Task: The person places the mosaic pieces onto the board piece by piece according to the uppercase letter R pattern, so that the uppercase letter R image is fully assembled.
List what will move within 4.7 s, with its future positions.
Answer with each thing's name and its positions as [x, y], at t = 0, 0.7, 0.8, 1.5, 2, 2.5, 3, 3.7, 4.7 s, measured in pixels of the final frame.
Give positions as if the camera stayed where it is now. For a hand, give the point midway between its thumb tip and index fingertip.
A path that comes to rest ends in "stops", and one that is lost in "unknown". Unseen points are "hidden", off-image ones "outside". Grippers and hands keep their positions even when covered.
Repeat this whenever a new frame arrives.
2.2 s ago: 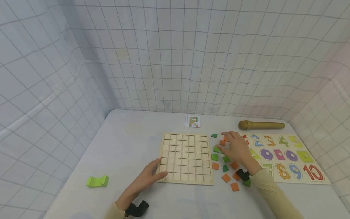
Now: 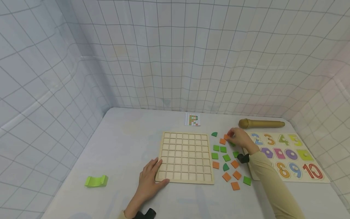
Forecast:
orange square tile: [226, 137] [227, 137] [227, 136] [199, 132] [185, 136] [180, 140] stops
right hand: [221, 137] [222, 137] [222, 136] [194, 133] [179, 137] [174, 140] [174, 140] [175, 139] [207, 136]

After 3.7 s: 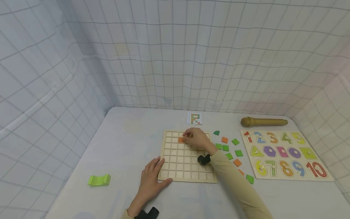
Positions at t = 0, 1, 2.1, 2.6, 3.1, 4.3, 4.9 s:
green square tile: [219, 147] [219, 147] [219, 146] [219, 146] [219, 146] [193, 140] [181, 144]
right hand: [177, 137] [209, 134] [212, 145] [212, 146] [212, 146] [188, 141] [177, 143]

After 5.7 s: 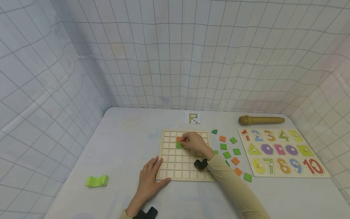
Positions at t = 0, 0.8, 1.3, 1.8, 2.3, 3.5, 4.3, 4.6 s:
orange square tile: [223, 139] [223, 139] [223, 139] [223, 139] hidden [223, 139] [219, 138] [206, 140]
right hand: [175, 144] [175, 145] [179, 141] [190, 135] [206, 130] [216, 138] [213, 139] [200, 140]

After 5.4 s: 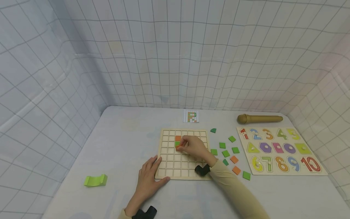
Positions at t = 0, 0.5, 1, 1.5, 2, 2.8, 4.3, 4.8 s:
right hand: [173, 148] [173, 150] [173, 150] [173, 151] [185, 141] [214, 136] [216, 145] [216, 145]

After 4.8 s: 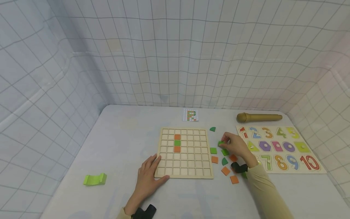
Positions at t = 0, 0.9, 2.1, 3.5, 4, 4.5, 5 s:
green square tile: [221, 144] [185, 147] [177, 155] stops
right hand: [215, 144] [180, 148] [171, 155] [202, 148] [208, 156] [209, 159] [209, 161]

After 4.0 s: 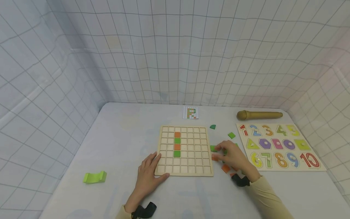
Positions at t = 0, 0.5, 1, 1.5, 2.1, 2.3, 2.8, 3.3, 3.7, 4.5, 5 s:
orange square tile: [214, 157] [214, 157] [215, 157] [216, 156] [197, 155] [187, 157] [178, 160] stops
right hand: [208, 154] [209, 157] [209, 159] [209, 157] [191, 156] [182, 158] [172, 161] [171, 161] [172, 161] [181, 152] [202, 141]

